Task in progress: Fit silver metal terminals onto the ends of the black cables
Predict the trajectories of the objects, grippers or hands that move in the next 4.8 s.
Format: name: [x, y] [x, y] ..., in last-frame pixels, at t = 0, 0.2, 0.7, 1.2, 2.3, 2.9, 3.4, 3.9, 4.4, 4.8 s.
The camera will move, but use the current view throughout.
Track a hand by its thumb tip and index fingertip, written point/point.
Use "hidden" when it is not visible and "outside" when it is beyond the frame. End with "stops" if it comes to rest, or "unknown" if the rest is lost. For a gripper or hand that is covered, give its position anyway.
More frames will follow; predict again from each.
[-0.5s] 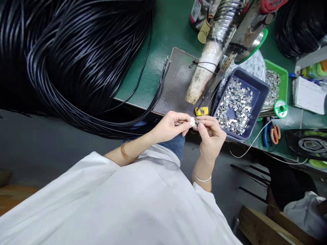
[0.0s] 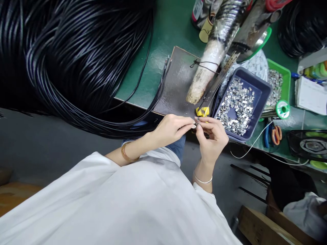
black cable: [183, 122] [183, 121] [181, 121] [182, 121] [184, 112] [184, 114] stops
silver metal terminal: [197, 123] [197, 124] [205, 120] [199, 124] [198, 113] stops
left hand: [194, 126]/[192, 130] [194, 125]/[191, 133] [195, 124]/[192, 124] [193, 123]/[191, 124] [196, 113]/[197, 114] [195, 115]/[196, 117] [194, 114]/[194, 118] [193, 114]/[194, 117] [193, 114]/[194, 117] [196, 115]/[196, 118]
right hand: [198, 126]/[198, 124] [198, 125]/[198, 126] [208, 126]/[208, 125] [207, 124]/[207, 125] [199, 120]/[199, 118] [198, 120]/[199, 120] [198, 118]/[198, 118] [197, 118]/[198, 118] [196, 121]/[198, 122] [198, 119]/[199, 119]

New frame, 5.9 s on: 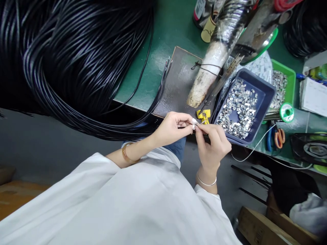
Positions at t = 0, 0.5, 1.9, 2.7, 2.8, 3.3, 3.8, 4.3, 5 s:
black cable: [183, 127] [184, 121] [188, 139] hidden hidden hidden hidden hidden hidden
small bunch of black cables: [159, 95] [159, 95] [159, 95] [167, 128] [185, 136] [191, 125] [187, 126] [188, 126] [184, 122]
silver metal terminal: [196, 126] [199, 122] [196, 142] hidden hidden hidden hidden hidden hidden
silver metal terminal: hidden hidden hidden hidden hidden [223, 124] [226, 129] [200, 129] [199, 126]
left hand: [194, 130]/[196, 129] [200, 125]/[195, 125] [193, 143]/[190, 140] [166, 141]/[172, 136] [184, 149]/[190, 141] [192, 135]/[187, 133] [203, 132]/[195, 134] [200, 133]/[190, 139] [198, 129]/[194, 128]
right hand: [199, 128]/[197, 126] [229, 131]/[235, 129] [240, 136]/[250, 134] [233, 118]/[237, 119] [241, 117]/[245, 119] [227, 127]/[228, 129] [228, 133]/[229, 135] [201, 128]/[198, 131] [199, 127]/[200, 126]

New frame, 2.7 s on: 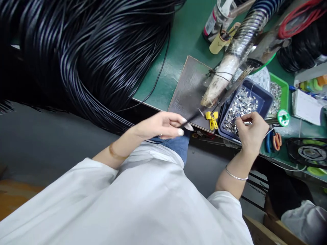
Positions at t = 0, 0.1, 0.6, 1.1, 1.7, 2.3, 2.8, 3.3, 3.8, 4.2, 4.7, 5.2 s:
small bunch of black cables: [185, 124] [201, 132] [203, 124] [199, 124] [200, 124] [196, 121] [197, 124] [197, 126] [195, 117] stops
silver metal terminal: hidden hidden [233, 122] [237, 126] [211, 127] [210, 124] [208, 129] [209, 128] [210, 121] [209, 119] stops
left hand: [187, 134]/[189, 132] [201, 142]/[204, 136] [205, 132]/[199, 130] [216, 128]/[208, 131] [213, 130]/[203, 135] [210, 127]/[206, 126] [205, 127]/[201, 130] [211, 130]/[206, 129] [207, 123]/[205, 124] [208, 119]/[204, 122] [206, 117]/[205, 120] [206, 117]/[204, 121]
right hand: [237, 120]/[240, 121] [244, 120]/[248, 120] [237, 124]/[238, 127] [238, 130]/[240, 131] [212, 126]/[209, 129] [211, 125]/[211, 124] [209, 128]/[210, 125] [210, 127]/[210, 129] [212, 127]/[216, 126] [210, 126]/[211, 126] stops

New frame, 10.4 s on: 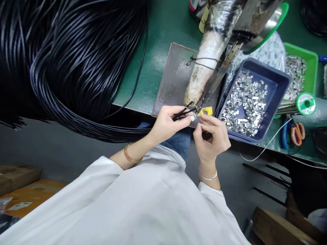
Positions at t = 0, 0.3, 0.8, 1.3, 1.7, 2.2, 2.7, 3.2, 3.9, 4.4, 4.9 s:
small bunch of black cables: [180, 115] [181, 114] [181, 114] [181, 113] [184, 130] [182, 102] [183, 117] [183, 123] [185, 125] [182, 122] [181, 121]
silver metal terminal: [197, 118] [198, 117] [197, 117] [198, 117] [197, 139] hidden hidden hidden hidden hidden hidden
silver metal terminal: hidden hidden hidden hidden hidden hidden [227, 124] [198, 121] [199, 124] [205, 119] [200, 122]
left hand: [195, 118]/[196, 118] [196, 116]/[196, 117] [194, 118]/[195, 118] [194, 117]/[194, 119] [194, 134]/[187, 142] [193, 111]/[190, 108] [196, 125]/[188, 123] [200, 125]/[194, 127] [193, 124]/[197, 124] [199, 126]/[192, 130] [194, 124]/[189, 128]
right hand: [197, 125]/[198, 126] [199, 122]/[200, 123] [198, 124]/[199, 125] [199, 125]/[200, 125] [261, 148]/[266, 145] [234, 111]/[240, 113] [232, 112]/[236, 116] [199, 123]/[198, 121] [200, 125]/[199, 124] [210, 126]/[208, 123] [201, 127]/[201, 126]

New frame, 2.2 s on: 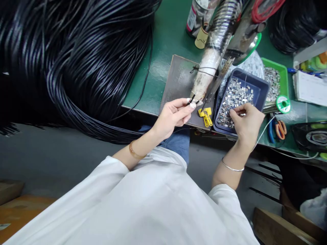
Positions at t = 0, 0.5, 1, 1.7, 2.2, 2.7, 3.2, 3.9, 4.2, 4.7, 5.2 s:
small bunch of black cables: [191, 101] [190, 115] [189, 120] [190, 123] [189, 120] [187, 119] [187, 120] [186, 119] [187, 119] [187, 115] [187, 114]
silver metal terminal: hidden [225, 121] [202, 118] [202, 121] [208, 117] [204, 119] [200, 119] [203, 120] [203, 119] [201, 117] [201, 115]
left hand: [202, 107]/[196, 106] [202, 121]/[193, 120] [204, 122]/[198, 124] [197, 121]/[200, 122] [204, 122]/[198, 126] [199, 121]/[194, 125] [199, 123]/[193, 126] [198, 121]/[194, 124] [198, 122]/[191, 125] [201, 116]/[194, 122] [199, 115]/[194, 120]
right hand: [228, 112]/[234, 112] [229, 111]/[232, 114] [203, 120]/[202, 119] [203, 122]/[203, 121] [212, 122]/[211, 120] [204, 123]/[205, 122] [199, 125]/[200, 122] [205, 126]/[208, 126] [202, 125]/[204, 123] [202, 124]/[203, 124] [202, 121]/[203, 120]

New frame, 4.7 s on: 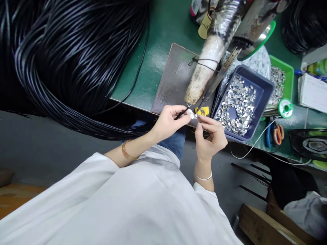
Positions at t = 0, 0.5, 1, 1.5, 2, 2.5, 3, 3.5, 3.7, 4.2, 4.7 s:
right hand: [198, 125]/[199, 125] [198, 121]/[198, 120] [197, 120]/[198, 120] [197, 119]/[198, 118] [197, 120]/[198, 120] stops

